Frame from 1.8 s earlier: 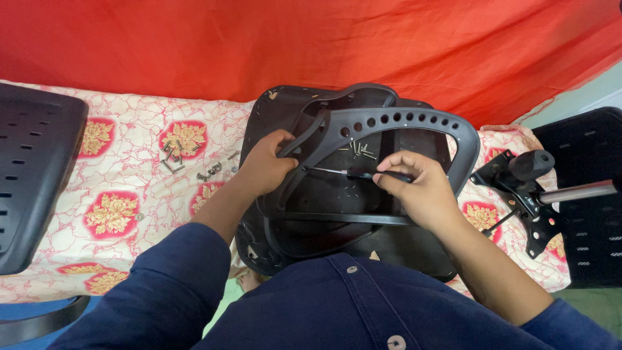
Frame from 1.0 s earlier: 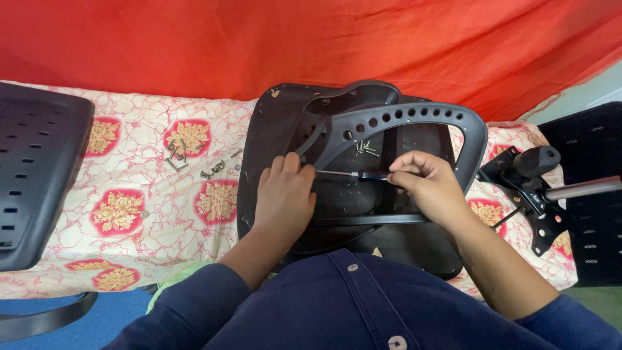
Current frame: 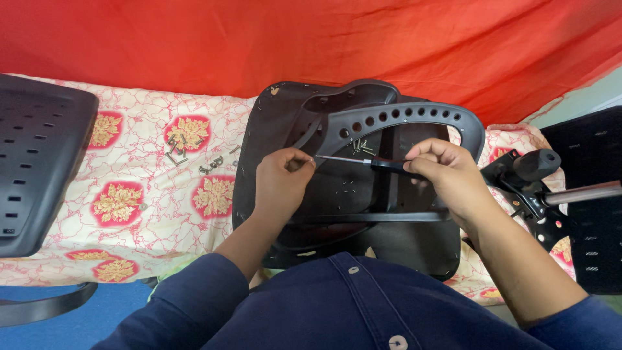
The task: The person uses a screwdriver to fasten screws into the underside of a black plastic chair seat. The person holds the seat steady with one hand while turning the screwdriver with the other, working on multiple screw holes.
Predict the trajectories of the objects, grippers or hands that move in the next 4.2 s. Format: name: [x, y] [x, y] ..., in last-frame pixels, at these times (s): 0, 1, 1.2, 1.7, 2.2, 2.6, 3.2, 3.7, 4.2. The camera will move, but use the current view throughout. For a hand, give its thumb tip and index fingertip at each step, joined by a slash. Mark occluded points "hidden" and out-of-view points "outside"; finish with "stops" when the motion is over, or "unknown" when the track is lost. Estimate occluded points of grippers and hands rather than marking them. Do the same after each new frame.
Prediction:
black-handled screwdriver: [383, 164] [371, 162] [372, 162] [390, 139] [398, 137] [393, 140] [393, 143] [389, 145] [395, 142]
left hand: [313, 161]/[310, 161] [314, 173]/[309, 172] [311, 170]/[308, 169] [311, 175]/[308, 171] [320, 158]/[317, 154] [319, 158]/[316, 154] [319, 162]/[315, 157] [323, 171]/[312, 153] [308, 177]/[294, 163]
right hand: [408, 162]/[408, 160] [384, 162]/[384, 151] [382, 160]/[383, 150] [428, 109]/[422, 122] [438, 101]/[431, 118] [429, 105]/[424, 120] [429, 108]/[425, 126] [418, 115]/[416, 134] [426, 112]/[424, 130]

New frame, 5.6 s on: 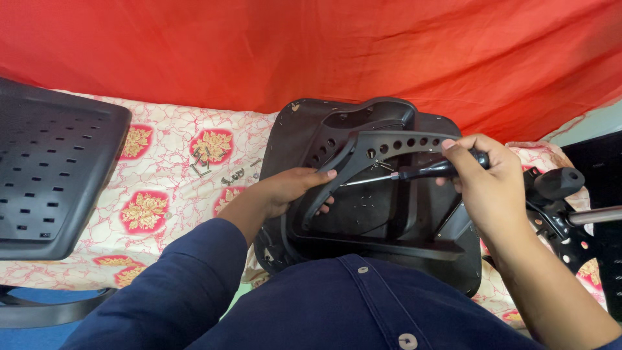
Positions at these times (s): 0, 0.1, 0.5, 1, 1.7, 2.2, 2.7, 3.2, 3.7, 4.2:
black-handled screwdriver: [412, 173] [412, 178] [419, 176] [385, 167] [378, 159] [352, 140] [338, 137] [336, 146] [345, 141] [347, 137]
black plastic loop armrest with round holes: [358, 159] [359, 158] [354, 145] [350, 138] [350, 141] [339, 147] [327, 161] [326, 163] [334, 159] [335, 161]
left hand: [333, 172]/[332, 188] [332, 164]/[333, 189] [324, 143]/[327, 178] [320, 140]/[329, 168] [326, 144]/[332, 171] [324, 142]/[332, 171] [319, 144]/[327, 172] [325, 140]/[332, 175] [329, 139]/[336, 168] [329, 140]/[337, 171]
right hand: [446, 144]/[442, 156] [447, 149]/[441, 159] [452, 151]/[450, 161] [397, 153]/[409, 152] [365, 153]/[379, 149] [343, 116]/[356, 119] [349, 106]/[327, 114] [338, 114]/[335, 119] [352, 106]/[352, 110] [361, 102]/[339, 110]

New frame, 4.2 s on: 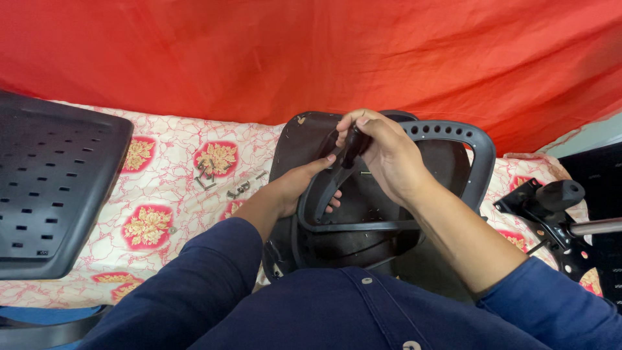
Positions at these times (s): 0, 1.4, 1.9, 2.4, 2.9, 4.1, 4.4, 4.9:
black-handled screwdriver: [352, 151] [341, 162] [341, 163] [339, 166] [338, 160] [343, 161] [344, 161] [342, 155]
right hand: [364, 119]/[344, 126] [334, 161]/[349, 135] [357, 164]/[354, 141] [345, 169]/[364, 146] [351, 161]/[345, 129] [344, 153]/[360, 122] [349, 156]/[361, 127] [343, 157]/[355, 117]

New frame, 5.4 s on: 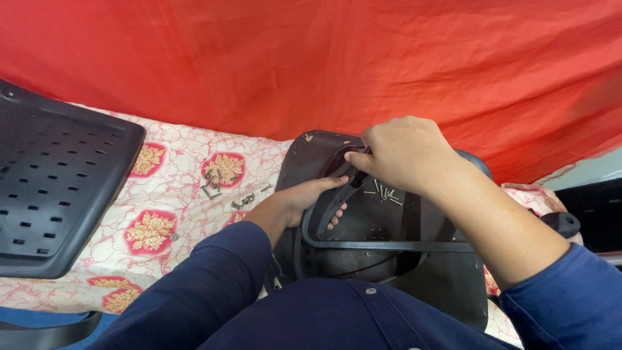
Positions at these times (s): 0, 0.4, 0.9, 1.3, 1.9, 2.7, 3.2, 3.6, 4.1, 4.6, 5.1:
black-handled screwdriver: [358, 178] [362, 173] [359, 178] [358, 169] [350, 165] [362, 168] [357, 160] [337, 171] [340, 180] [355, 174] [356, 176]
left hand: [347, 176]/[342, 204] [349, 174]/[344, 205] [351, 175]/[345, 207] [348, 174]/[344, 205] [339, 175]/[340, 206] [341, 177]/[338, 206] [339, 175]/[337, 206] [333, 170]/[337, 205] [334, 176]/[338, 204] [341, 173]/[338, 204] [342, 173]/[339, 204]
right hand: [350, 159]/[376, 156] [366, 174]/[380, 149] [353, 156]/[379, 154] [349, 152]/[335, 135] [359, 135]/[344, 143] [367, 132]/[364, 154] [373, 133]/[352, 139] [334, 148]/[330, 147] [333, 155]/[343, 151] [355, 167]/[385, 160] [363, 178]/[369, 151]

